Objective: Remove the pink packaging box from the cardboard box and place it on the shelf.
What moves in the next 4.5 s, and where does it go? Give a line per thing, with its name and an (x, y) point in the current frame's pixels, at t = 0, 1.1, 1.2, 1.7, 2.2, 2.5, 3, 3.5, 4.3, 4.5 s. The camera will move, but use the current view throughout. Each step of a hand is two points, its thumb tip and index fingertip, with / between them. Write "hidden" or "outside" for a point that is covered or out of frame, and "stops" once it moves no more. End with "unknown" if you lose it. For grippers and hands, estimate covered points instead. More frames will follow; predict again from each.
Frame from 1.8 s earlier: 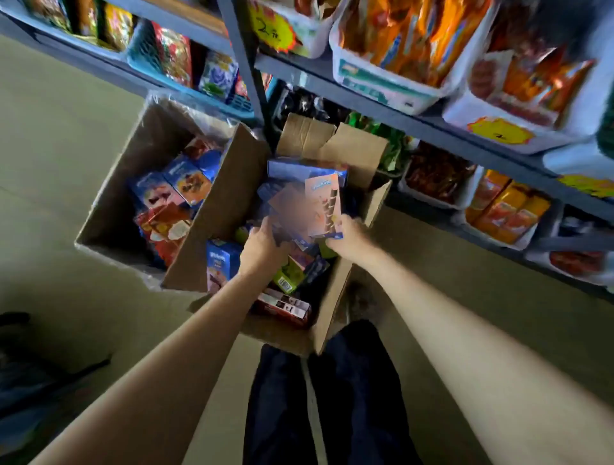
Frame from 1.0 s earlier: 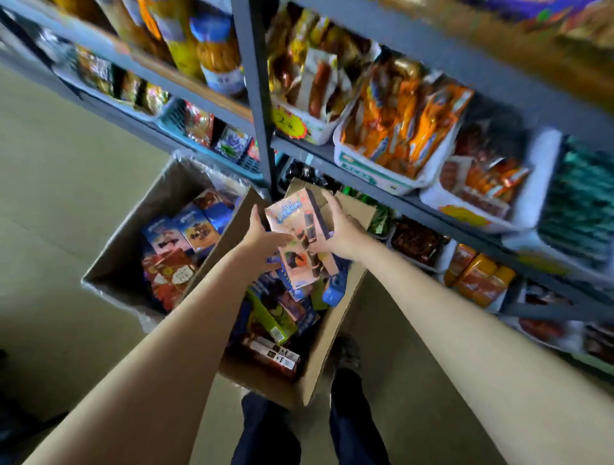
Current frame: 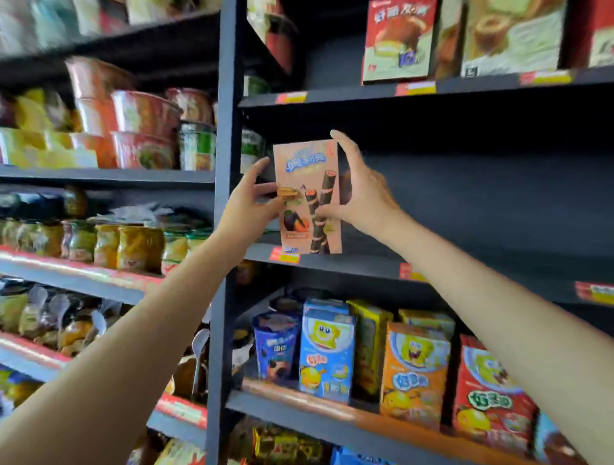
pink wafer roll box: (308, 197) (288, 199) (290, 200) (298, 201) (303, 201) (303, 201) (254, 235) hidden hidden hidden
left hand: (285, 196)/(269, 158) (274, 221)/(280, 188) (277, 217)/(286, 187) (273, 223)/(290, 200) (275, 222)/(299, 198) (278, 222)/(302, 198) (231, 249)/(234, 227) outside outside outside
right hand: (314, 214)/(331, 133) (288, 203)/(309, 159) (287, 204)/(308, 156) (312, 203)/(296, 177) (327, 221)/(308, 204) (328, 219)/(308, 203) (253, 255)/(242, 229) outside outside outside

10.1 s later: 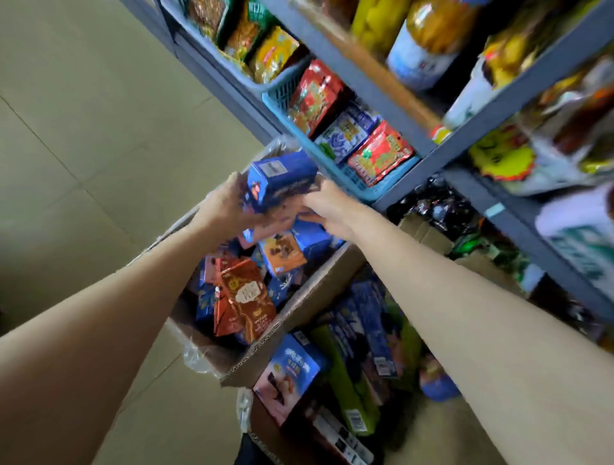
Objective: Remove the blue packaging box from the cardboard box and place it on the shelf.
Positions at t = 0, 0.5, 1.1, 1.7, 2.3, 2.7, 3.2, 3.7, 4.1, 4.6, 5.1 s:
blue and pink Oreo box: (288, 378) (288, 378) (288, 378) (288, 378) (288, 378) (288, 378) (288, 378) (288, 378) (288, 378) (288, 378) (285, 393)

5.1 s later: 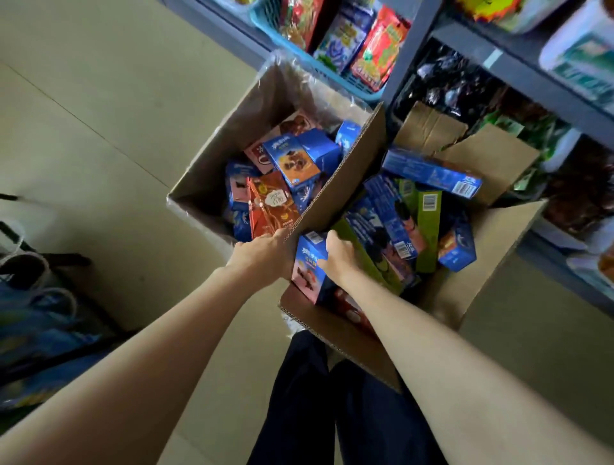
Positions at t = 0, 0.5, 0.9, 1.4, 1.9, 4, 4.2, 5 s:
blue and brown Oreo box: hidden hidden hidden hidden hidden (320, 266) (332, 255) hidden

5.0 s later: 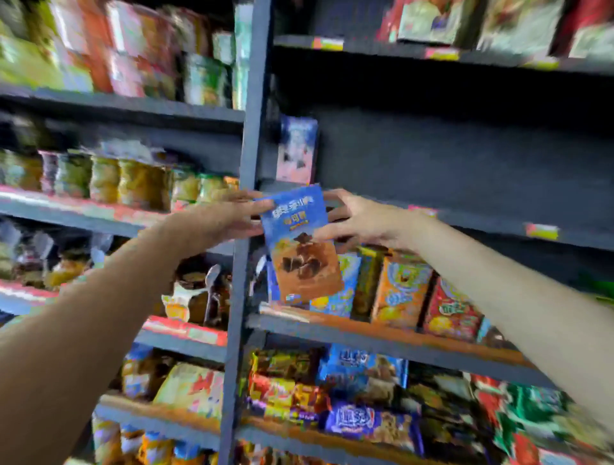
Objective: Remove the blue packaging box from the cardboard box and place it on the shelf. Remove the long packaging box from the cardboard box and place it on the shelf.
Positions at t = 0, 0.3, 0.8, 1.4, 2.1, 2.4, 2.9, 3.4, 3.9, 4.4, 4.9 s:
blue and brown Oreo box: (301, 244) (347, 142) (328, 145) (303, 144) (297, 144) (297, 143) hidden hidden hidden hidden hidden
left hand: (274, 213)/(270, 206) (282, 127)/(283, 124) (323, 164)/(331, 154) (299, 172)/(302, 160) (297, 172)/(297, 153) (298, 163)/(301, 150) (260, 362)/(266, 345) outside outside outside outside
right hand: (313, 237)/(309, 207) (364, 143)/(376, 120) (321, 141)/(343, 132) (322, 164)/(311, 152) (314, 159)/(302, 133) (308, 162)/(302, 140) (265, 336)/(248, 330) outside outside outside outside

